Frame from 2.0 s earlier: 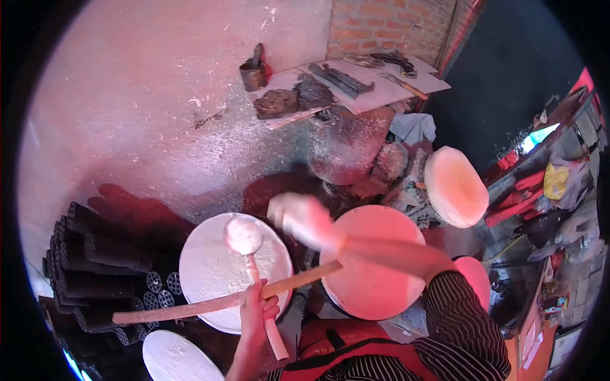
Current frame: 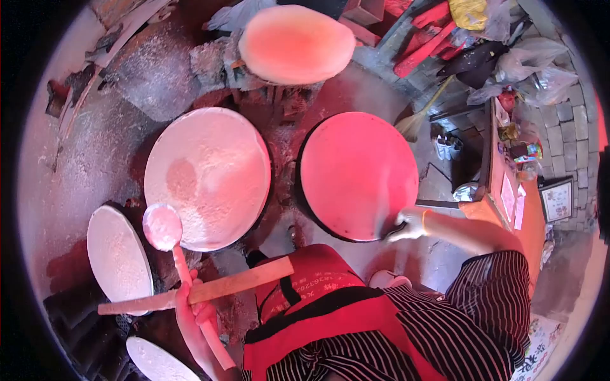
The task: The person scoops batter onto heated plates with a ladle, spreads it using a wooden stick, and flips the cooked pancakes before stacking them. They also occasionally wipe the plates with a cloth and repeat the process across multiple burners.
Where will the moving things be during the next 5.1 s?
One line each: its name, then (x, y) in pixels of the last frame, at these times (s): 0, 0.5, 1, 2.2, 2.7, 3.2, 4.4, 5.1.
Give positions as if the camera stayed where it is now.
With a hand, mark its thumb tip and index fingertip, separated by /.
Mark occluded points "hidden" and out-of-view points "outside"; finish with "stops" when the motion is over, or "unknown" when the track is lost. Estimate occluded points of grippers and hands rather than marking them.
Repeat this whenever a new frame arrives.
metal ladle with pale handle: (179, 259) (131, 263) (103, 290) (309, 352) (345, 368) (352, 371) (407, 346) outside
long flat wooden spreading stick: (200, 292) (140, 292) (115, 317) (331, 359) (364, 372) (373, 376) (408, 372) outside
dark greasy wiping cloth: (394, 229) (202, 87) (51, 129) hidden hidden hidden hidden hidden
left hand: (179, 284)/(190, 272) (133, 280)/(144, 272) (111, 309)/(117, 301) (317, 370)/(315, 353) (359, 371)/(355, 365) (367, 374)/(363, 368) (410, 343)/(407, 345) outside
right hand: (396, 236)/(405, 231) (232, 100)/(230, 93) (67, 112)/(70, 108) (381, 257)/(376, 259) (324, 238)/(325, 231) (339, 217)/(333, 215) (404, 361)/(403, 369) (422, 363)/(426, 376)

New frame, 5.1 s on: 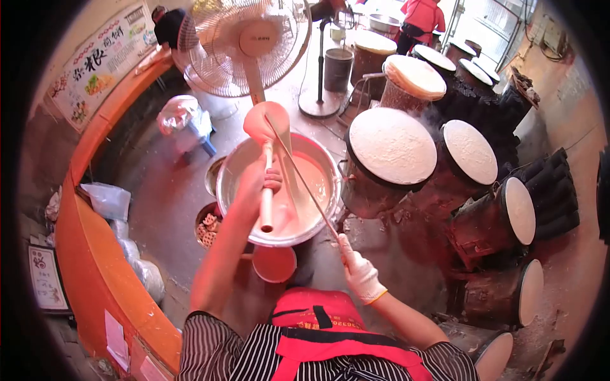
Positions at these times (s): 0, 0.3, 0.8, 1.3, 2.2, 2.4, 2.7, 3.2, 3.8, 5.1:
metal ladle with pale handle: (268, 157) (234, 115) (289, 181) outside outside outside outside outside (447, 330) (403, 358)
long flat wooden spreading stick: (313, 198) (335, 145) (383, 260) outside outside outside outside outside outside outside
left hand: (265, 154)/(270, 161) (233, 122)/(240, 131) (283, 182)/(282, 192) outside outside outside outside outside (438, 336)/(437, 333) (394, 367)/(392, 362)
right hand: (347, 263)/(345, 236) (354, 235)/(357, 208) (352, 316)/(364, 308) outside outside outside outside outside outside outside

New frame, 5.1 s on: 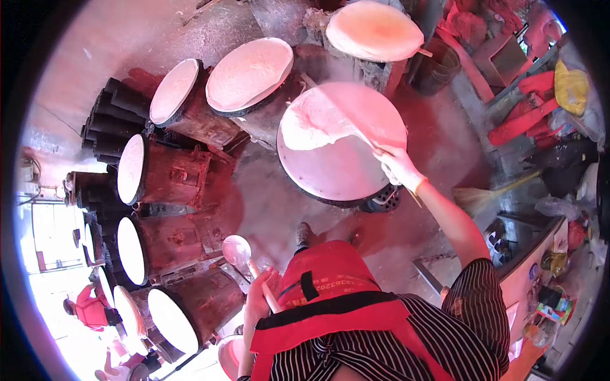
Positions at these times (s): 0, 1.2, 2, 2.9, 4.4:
metal ladle with pale handle: (254, 271) (198, 261) (213, 263) (258, 260) (310, 192)
long flat wooden spreading stick: (362, 137) (274, 160) (324, 210) (377, 185) (329, 216)
left hand: (266, 272)/(270, 268) (206, 271)/(212, 265) (222, 273)/(227, 265) (269, 267)/(271, 268) (314, 188)/(314, 190)
right hand: (377, 159)/(371, 153) (266, 168)/(277, 160) (322, 224)/(324, 213) (376, 205)/(374, 194) (329, 236)/(331, 224)

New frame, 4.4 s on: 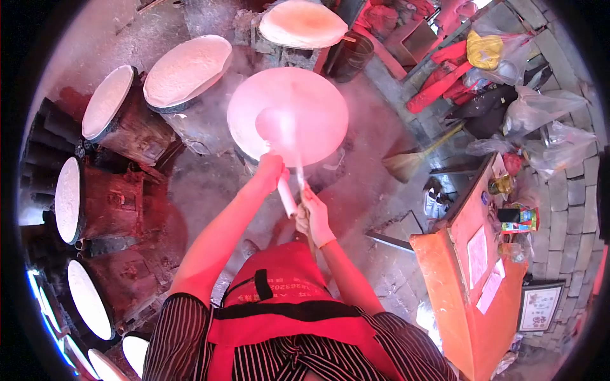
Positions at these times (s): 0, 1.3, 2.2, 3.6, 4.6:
metal ladle with pale handle: (277, 157) (100, 170) (117, 66) (159, 20) (103, 133)
long flat wooden spreading stick: (300, 176) (162, 102) (337, 3) (194, 61) (180, 65)
large thin round pancake: (188, 70) (182, 68) outside (294, 19) (294, 19)
left hand: (281, 152)/(281, 155) (98, 178)/(104, 175) (109, 74)/(115, 71) (150, 35)/(151, 34) (110, 133)/(111, 136)
right hand: (307, 194)/(303, 185) (188, 92)/(186, 85) (321, 4)/(321, 6) (189, 71)/(197, 64) (180, 75)/(180, 74)

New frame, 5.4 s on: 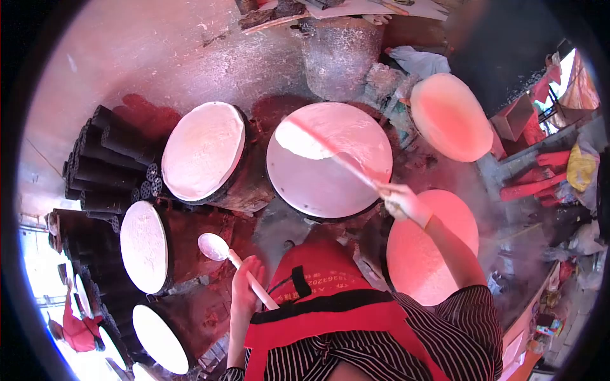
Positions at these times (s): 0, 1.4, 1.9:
metal ladle with pale handle: (236, 261) (205, 274) (193, 291)
long flat wooden spreading stick: (351, 168) (295, 212) (273, 209)
left hand: (249, 261)/(251, 257) (215, 287)/(219, 282) (202, 302)/(206, 299)
right hand: (382, 190)/(373, 180) (289, 233)/(285, 229) (268, 218)/(276, 209)

